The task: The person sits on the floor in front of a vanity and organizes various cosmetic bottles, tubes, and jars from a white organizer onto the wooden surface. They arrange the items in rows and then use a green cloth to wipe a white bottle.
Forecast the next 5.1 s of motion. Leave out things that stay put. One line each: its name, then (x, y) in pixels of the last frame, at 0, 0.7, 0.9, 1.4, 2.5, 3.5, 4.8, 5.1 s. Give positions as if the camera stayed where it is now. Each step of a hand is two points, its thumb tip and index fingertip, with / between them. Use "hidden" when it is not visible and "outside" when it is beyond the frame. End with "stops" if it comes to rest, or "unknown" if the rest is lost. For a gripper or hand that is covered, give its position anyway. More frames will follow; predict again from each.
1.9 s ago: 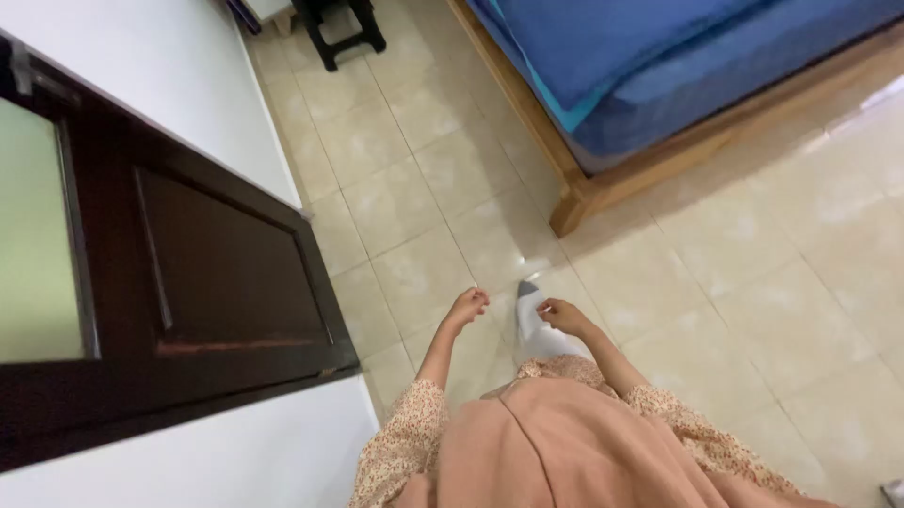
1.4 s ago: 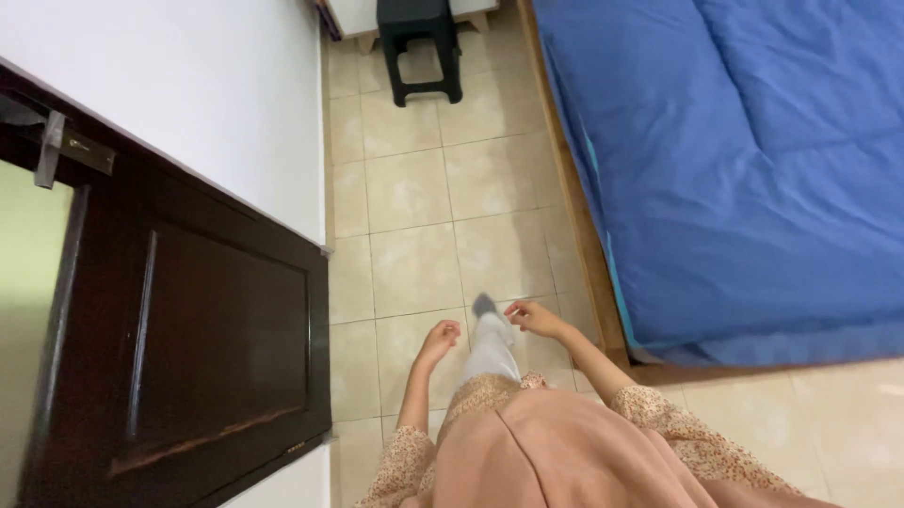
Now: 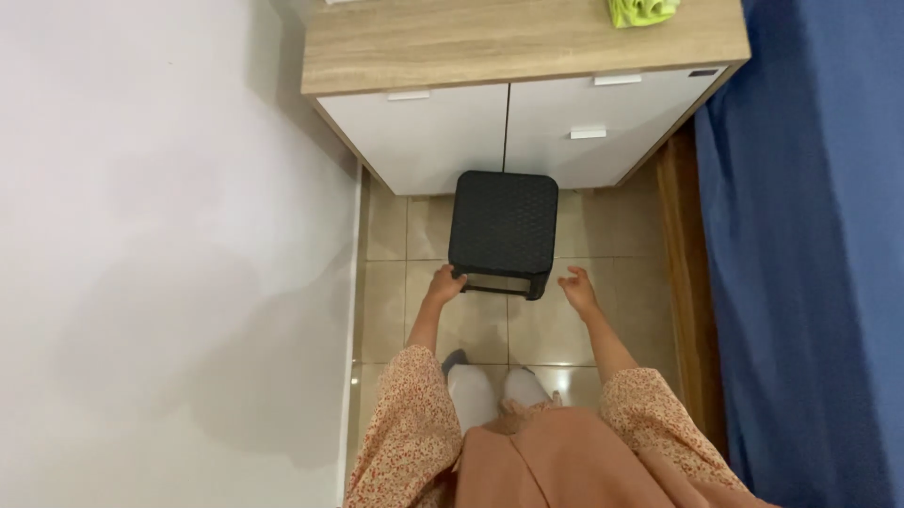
black plastic stool: (503, 229) (500, 222) (499, 230) (518, 297) hidden hidden hidden hidden
left hand: (467, 273)/(451, 263) (466, 262)/(438, 254) (466, 266)/(445, 259) (447, 221)/(439, 206) (469, 160)/(453, 135) (374, 14)/outside outside outside
right hand: (555, 278)/(566, 268) (549, 256)/(559, 251) (548, 265)/(560, 254) (558, 219)/(566, 199) (490, 109)/(505, 81) outside outside outside

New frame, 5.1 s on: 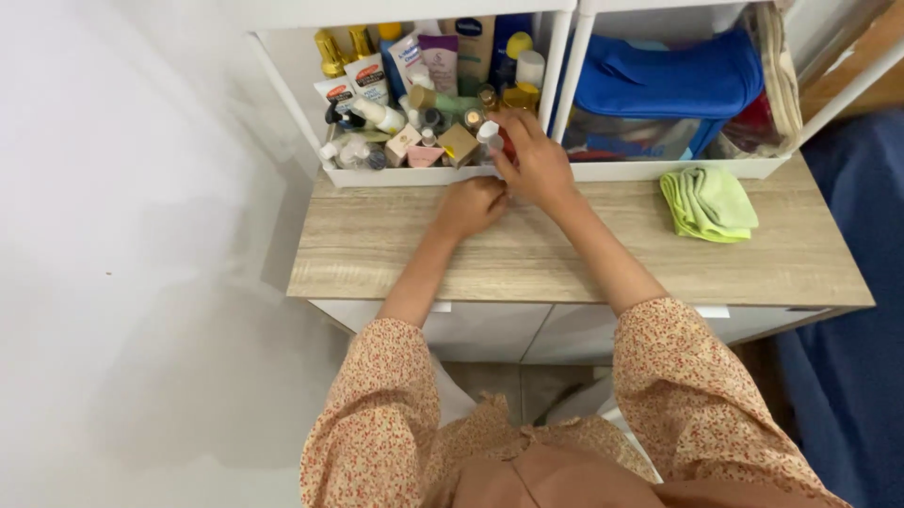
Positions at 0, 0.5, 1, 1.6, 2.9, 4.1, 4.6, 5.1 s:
small clear bottle with white label: (493, 147) (502, 152) (542, 166) (567, 175) stops
small white lotion bottle: (487, 134) (487, 134) (487, 134) (487, 134) (492, 148) (612, 185) (611, 174) (611, 174)
left hand: (508, 199)/(501, 198) (493, 188)/(490, 185) (490, 186)/(487, 149) (493, 194)/(484, 152) (491, 190)/(483, 163) (486, 186)/(486, 176) (455, 205)/(461, 192) (452, 203)/(452, 200)
right hand: (496, 152)/(495, 116) (503, 161)/(505, 141) (549, 150)/(555, 134) (573, 171)/(577, 153) (502, 175)/(499, 136) (630, 172)/(631, 156) (514, 180)/(518, 152) (469, 174)/(472, 149)

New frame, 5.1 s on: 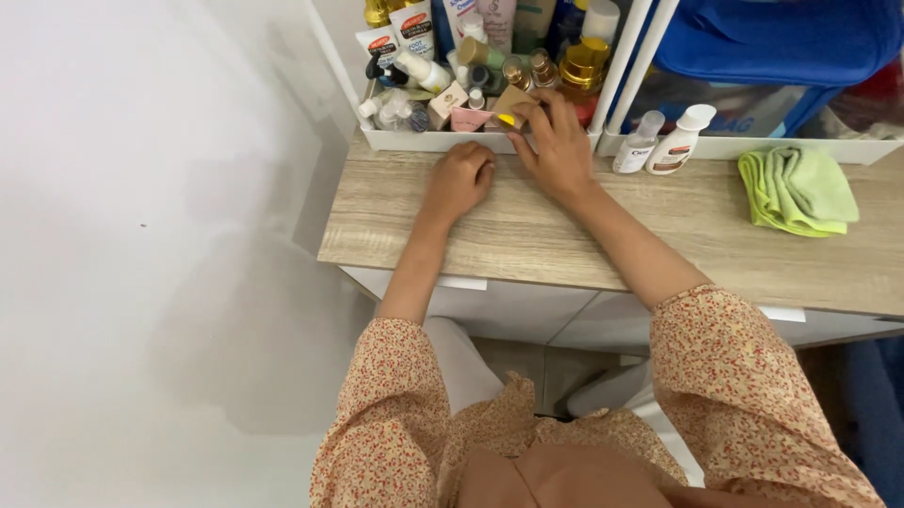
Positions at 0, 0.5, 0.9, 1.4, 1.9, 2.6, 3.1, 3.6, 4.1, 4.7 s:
small gold box: (513, 109) (580, 180) (587, 160) (586, 164) stops
small pink box: hidden (496, 111) (496, 111) (500, 114) (504, 101) (583, 146) (590, 147) stops
pink tube with dark cap: (470, 120) (470, 120) (470, 120) (470, 120) (467, 106) (465, 104) (465, 102) (467, 106) (461, 99) (458, 98)
left hand: (489, 166)/(490, 163) (489, 166)/(488, 165) (493, 172)/(495, 158) (488, 163)/(483, 126) (488, 162)/(473, 110) (487, 165)/(487, 121) (487, 164)/(488, 126) (480, 152)/(474, 113) (477, 155)/(467, 102) (476, 155)/(468, 104)
right hand: (512, 134)/(518, 105) (586, 198)/(595, 173) (598, 178)/(598, 160) (510, 131)/(517, 102) (508, 121)/(516, 81) (587, 163)/(601, 132) (593, 165)/(599, 135) (494, 119)/(502, 105) (489, 115)/(493, 103) (497, 122)/(497, 95)

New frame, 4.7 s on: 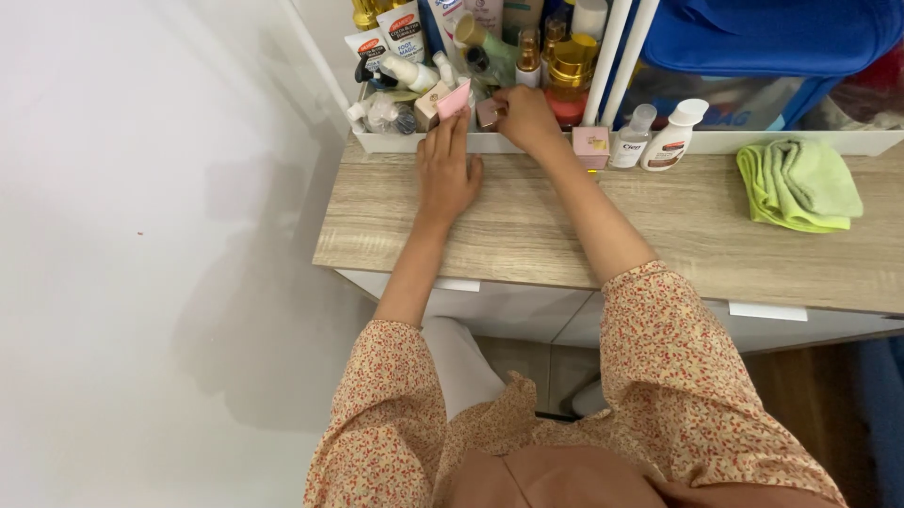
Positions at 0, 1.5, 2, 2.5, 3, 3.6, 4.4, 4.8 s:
small pink box: (490, 111) (592, 128) stops
green-label bottle with black cap: (482, 65) (482, 65) (483, 120) (492, 121) (646, 158) (718, 140) stops
pale green bottle with gold cap: (486, 44) (486, 44) (486, 44) (486, 44) (486, 44) (486, 44) (486, 44) (498, 99)
pink tube with dark cap: (453, 102) (455, 106) (458, 115) (459, 114) (501, 126) stops
left hand: (475, 159)/(464, 108) (477, 156)/(470, 116) (466, 156)/(464, 122) (466, 158)/(463, 123) (470, 158)/(465, 125) (472, 160)/(468, 128) (466, 153)/(462, 117) (466, 119)/(459, 83)
right hand: (497, 124)/(496, 96) (588, 141)/(599, 89) (485, 145)/(481, 120) (503, 131)/(500, 102) (690, 131)/(692, 95) (756, 120)/(752, 92) (567, 176)/(562, 160) (538, 200)/(534, 197)

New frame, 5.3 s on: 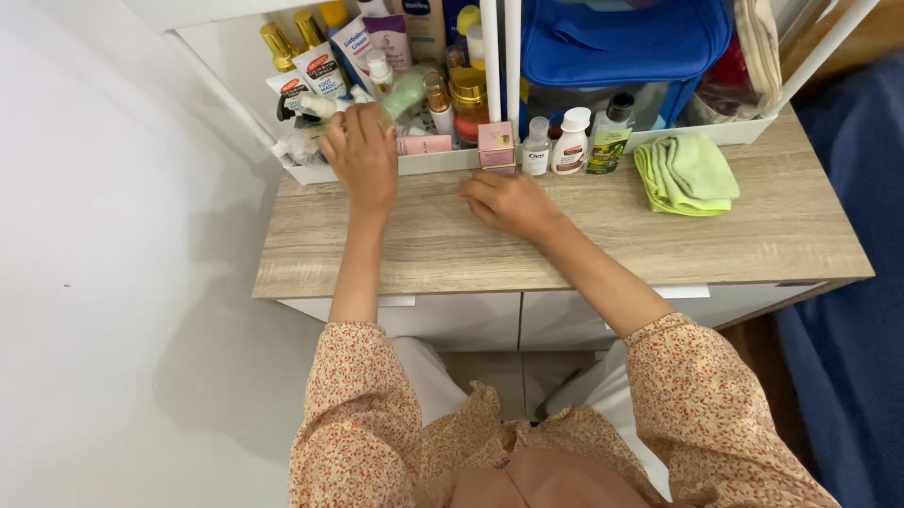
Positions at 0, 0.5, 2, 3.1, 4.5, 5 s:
pale green bottle with gold cap: (401, 96) (413, 177) (677, 125) (667, 125) stops
tall cream carton: (357, 137) (357, 137) (357, 137) (366, 134) (477, 159) (478, 157)
left hand: (396, 133)/(377, 107) (412, 175)/(381, 142) (462, 173)/(457, 147) (368, 146)/(360, 119) (484, 179)/(461, 130) (456, 162)/(450, 131)
right hand: (469, 202)/(463, 194) (467, 205)/(475, 156) (651, 165)/(699, 121) (559, 229)/(560, 204) stops

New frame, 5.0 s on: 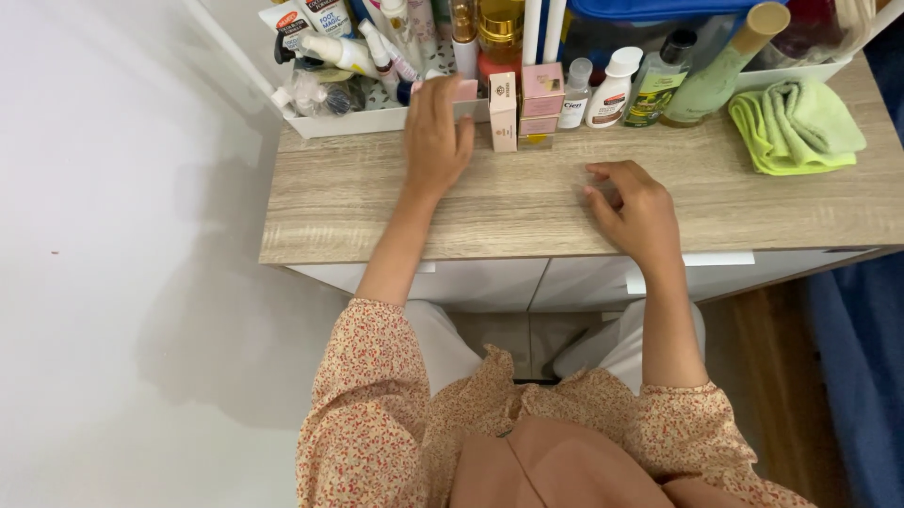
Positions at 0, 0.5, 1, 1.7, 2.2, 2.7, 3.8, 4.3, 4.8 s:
pink tube with dark cap: (444, 90) (445, 89) (427, 74) (568, 176) (574, 167) (581, 108) stops
slim spray bottle with white cap: (380, 59) (380, 59) (380, 59) (380, 59) (380, 59) (380, 59) (395, 81) (565, 174) (620, 118)
left hand: (469, 113)/(464, 77) (465, 124)/(458, 96) (421, 99)/(421, 69) (541, 180)/(575, 165) (535, 172)/(574, 159) (522, 141)/(523, 109) (386, 83)/(384, 46) (548, 187)/(584, 157) (458, 130)/(465, 89)
right hand: (589, 190)/(594, 167) (587, 192)/(592, 171) (588, 191)/(592, 169) (574, 205)/(591, 166) (567, 199)/(578, 172) (580, 144)/(596, 129) (615, 148)/(609, 120) (564, 205)/(567, 156) (612, 137)/(628, 112)

